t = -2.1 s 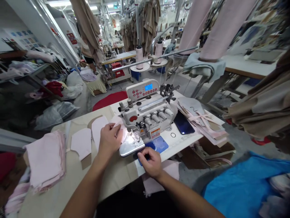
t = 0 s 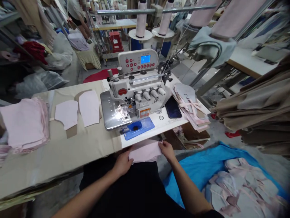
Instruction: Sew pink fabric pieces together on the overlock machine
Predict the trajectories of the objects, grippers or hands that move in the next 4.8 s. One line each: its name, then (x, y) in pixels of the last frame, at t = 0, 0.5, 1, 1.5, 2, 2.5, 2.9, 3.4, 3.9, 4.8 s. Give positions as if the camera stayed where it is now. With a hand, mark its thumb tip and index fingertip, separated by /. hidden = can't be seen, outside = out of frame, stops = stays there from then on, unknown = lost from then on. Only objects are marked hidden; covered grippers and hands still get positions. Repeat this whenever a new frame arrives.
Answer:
curved pink fabric panel: (67, 113) (67, 113) (64, 112) (61, 171) (59, 175) (75, 154) (81, 152) stops
wide pink fabric panel: (89, 108) (89, 108) (89, 108) (89, 108) (89, 108) (89, 108) (89, 108) (87, 101) (60, 187) (64, 160)
left hand: (132, 159)/(132, 147) (105, 155)/(110, 153) (65, 121)/(64, 123) (28, 178)/(44, 167) (3, 165)/(12, 153) (33, 177)/(47, 168) (86, 125)/(90, 124) (83, 111)/(86, 112) (13, 182)/(25, 184) (84, 146)/(91, 139)
right hand: (160, 141)/(161, 146) (145, 147)/(144, 146) (122, 156)/(116, 155) (69, 180)/(60, 175) (71, 165)/(73, 161) (87, 160)/(94, 154) (88, 161)/(95, 154) (92, 156)/(86, 149) (84, 169)/(80, 172) (96, 144)/(97, 143)

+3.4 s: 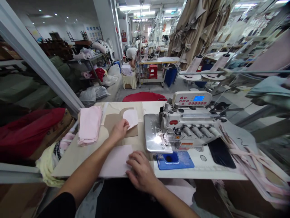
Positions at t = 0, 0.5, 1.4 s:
wide pink fabric panel: (130, 118) (100, 193) (102, 165)
left hand: (129, 127)/(130, 128) (84, 170)/(85, 175) (122, 159)/(129, 155)
right hand: (129, 173)/(126, 164) (123, 185)/(119, 186) (130, 161)/(131, 160)

